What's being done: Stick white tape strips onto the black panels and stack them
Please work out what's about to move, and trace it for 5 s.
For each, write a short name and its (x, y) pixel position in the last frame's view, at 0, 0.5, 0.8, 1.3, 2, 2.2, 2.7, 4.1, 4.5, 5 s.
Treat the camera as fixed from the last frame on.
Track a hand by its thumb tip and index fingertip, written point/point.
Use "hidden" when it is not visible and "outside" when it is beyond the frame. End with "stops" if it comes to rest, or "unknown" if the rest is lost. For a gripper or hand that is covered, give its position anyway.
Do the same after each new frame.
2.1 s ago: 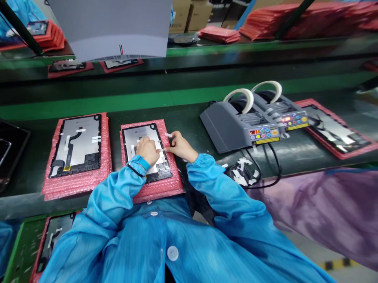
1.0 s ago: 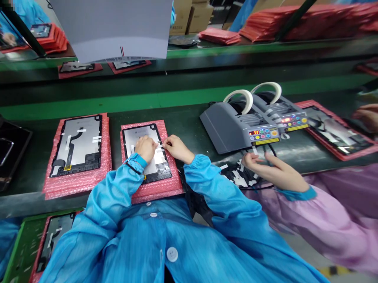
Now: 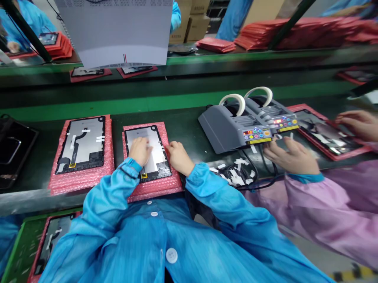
black panel on pink bubble wrap: (148, 154) (151, 154) (106, 144) (81, 145) stops
white tape strip: (162, 146) (161, 147) (123, 136) (99, 138) stops
white tape strip: hidden hidden hidden (248, 149) (257, 153) (286, 149) (295, 150) (169, 136) stops
white tape strip: hidden hidden hidden hidden hidden (256, 148) (257, 150) (162, 149) stops
left hand: (147, 148)/(146, 145) (127, 156)/(128, 159) (76, 148)/(78, 149) (57, 148)/(56, 153) (147, 153)/(145, 151) (156, 157)/(154, 156) (167, 157)/(166, 157) (158, 148)/(158, 151) (158, 148)/(157, 151) (157, 149)/(155, 149)
right hand: (169, 150)/(164, 149) (162, 140)/(164, 140) (119, 130)/(120, 126) (140, 142)/(142, 142) (266, 151)/(262, 157) (270, 151)/(272, 157) (256, 151)/(278, 156) (165, 147)/(172, 140) stops

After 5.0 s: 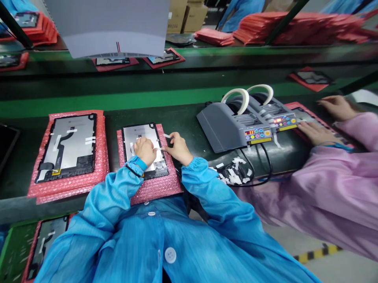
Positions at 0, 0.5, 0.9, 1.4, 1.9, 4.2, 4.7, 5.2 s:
black panel on pink bubble wrap: (145, 152) (145, 152) (145, 152) (145, 152) (145, 152) (79, 148) (59, 183) outside
stack of black panels in pink wrap: (67, 187) (67, 187) (67, 187) (67, 187) (67, 187) (67, 187) (77, 203) (23, 261)
white tape strip: (167, 136) (159, 146) (158, 145) (158, 145) (159, 145) hidden hidden hidden
left hand: (154, 149)/(153, 149) (155, 143)/(155, 146) (153, 142)/(154, 146) (154, 142)/(153, 147) (154, 143)/(153, 147) (70, 208)/(73, 202) (44, 228)/(49, 209) outside/(47, 257)
right hand: (164, 148)/(169, 139) (165, 149)/(162, 148) (161, 143)/(163, 145) (161, 143)/(160, 146) (160, 143)/(161, 146) (63, 125)/(71, 124) (61, 151)/(74, 150) outside

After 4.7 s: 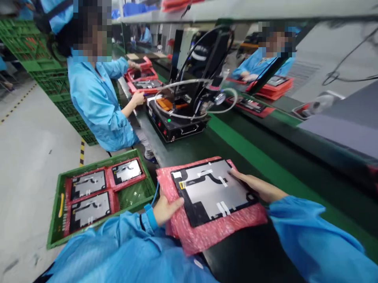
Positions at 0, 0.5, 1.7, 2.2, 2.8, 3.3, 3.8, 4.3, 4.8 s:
black panel on pink bubble wrap: (214, 190) (165, 175) (131, 184) (132, 181) (132, 181) hidden hidden hidden hidden
stack of black panels in pink wrap: (207, 216) (165, 195) (132, 192) (132, 190) hidden hidden hidden hidden hidden
left hand: (185, 198)/(178, 180) (133, 184)/(142, 185) (121, 187)/(121, 192) (122, 191)/(119, 192) (157, 170)/(156, 163) (289, 248)/(279, 239) (321, 244)/(290, 222) (304, 225)/(293, 222) (313, 228)/(302, 221)
right hand: (227, 169)/(230, 176) (171, 163)/(174, 161) (141, 180)/(142, 183) (132, 191)/(132, 191) (147, 215)/(149, 206) outside outside/(263, 272) outside/(249, 279) outside

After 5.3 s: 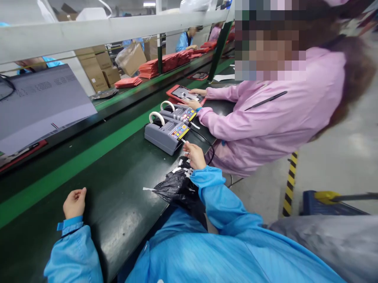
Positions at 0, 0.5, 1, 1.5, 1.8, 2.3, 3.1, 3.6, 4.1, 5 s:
black panel on pink bubble wrap: (200, 76) (200, 76) (200, 76) (200, 76) (200, 76) (200, 76) (200, 76) (200, 76) (200, 76) (140, 106)
white tape strip: (184, 141) (193, 138) (191, 136) (187, 139) (139, 177) (134, 190) (134, 190) (134, 190) (141, 174) (169, 162)
white tape strip: hidden hidden (184, 141) (180, 143) (135, 182) (132, 196) (133, 197) (133, 198) (138, 180) (162, 164)
left hand: (86, 189)/(83, 192) (86, 189)/(83, 192) (85, 189)/(83, 193) (86, 189)/(83, 193) (86, 189)/(84, 194) (86, 188)/(85, 195) (87, 187)/(85, 194) (87, 188)/(85, 194) (120, 164)/(120, 167) (147, 125)/(148, 127)
right hand: (185, 140)/(185, 146) (193, 137)/(194, 141) (186, 138)/(192, 139) (181, 145)/(186, 143) (136, 180)/(141, 177) (130, 190)/(137, 188) (129, 192)/(137, 189) (130, 193)/(137, 189) (142, 176)/(143, 175) (168, 161)/(166, 158)

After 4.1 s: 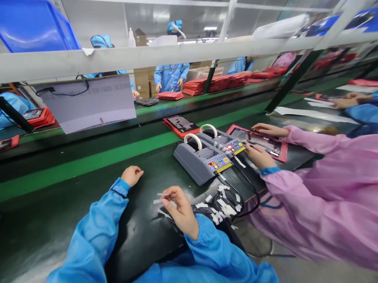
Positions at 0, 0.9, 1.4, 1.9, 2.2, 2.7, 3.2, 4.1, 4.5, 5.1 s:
black panel on pink bubble wrap: (181, 124) (179, 123) (174, 125) (165, 129) (160, 131) (132, 196) (129, 209) stops
white tape strip: (161, 194) (195, 189) (193, 191) (188, 189) (185, 187) (170, 193) (142, 204) (146, 189) stops
white tape strip: (158, 201) (188, 193) (185, 196) (184, 196) (181, 194) (165, 199) (140, 215) (142, 205) stops
left hand: (141, 172)/(141, 174) (179, 140)/(179, 143) (161, 139)/(161, 138) unknown
right hand: (164, 200)/(165, 198) (196, 193)/(195, 189) (193, 194)/(193, 189) (190, 191)/(189, 189) (185, 188)/(185, 187) (169, 199)/(173, 195) (141, 214)/(146, 204) (142, 203)/(150, 191) (144, 200)/(151, 189) (145, 202)/(151, 190)

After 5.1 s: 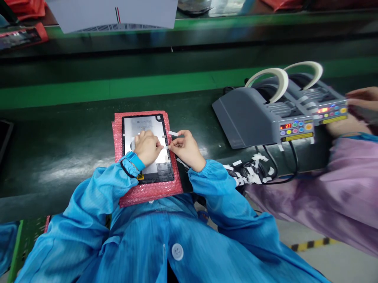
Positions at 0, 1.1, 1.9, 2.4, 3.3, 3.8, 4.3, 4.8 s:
black panel on pink bubble wrap: (147, 149) (147, 149) (147, 149) (147, 150) (101, 154) (71, 157) stops
white tape strip: (174, 134) (164, 141) (164, 143) (165, 143) hidden hidden hidden hidden
white tape strip: hidden hidden hidden hidden (325, 158) (304, 148) (348, 153) (293, 149)
white tape strip: hidden hidden hidden hidden hidden hidden (294, 145) (235, 147)
left hand: (161, 147)/(158, 149) (160, 139)/(158, 143) (161, 142)/(157, 142) (117, 143)/(117, 148) unknown
right hand: (168, 146)/(177, 136) (168, 140)/(170, 143) (172, 149)/(162, 144) (169, 144)/(169, 147) (147, 155)/(146, 156) (293, 142)/(282, 150) (311, 150)/(306, 156) (297, 151)/(334, 165)

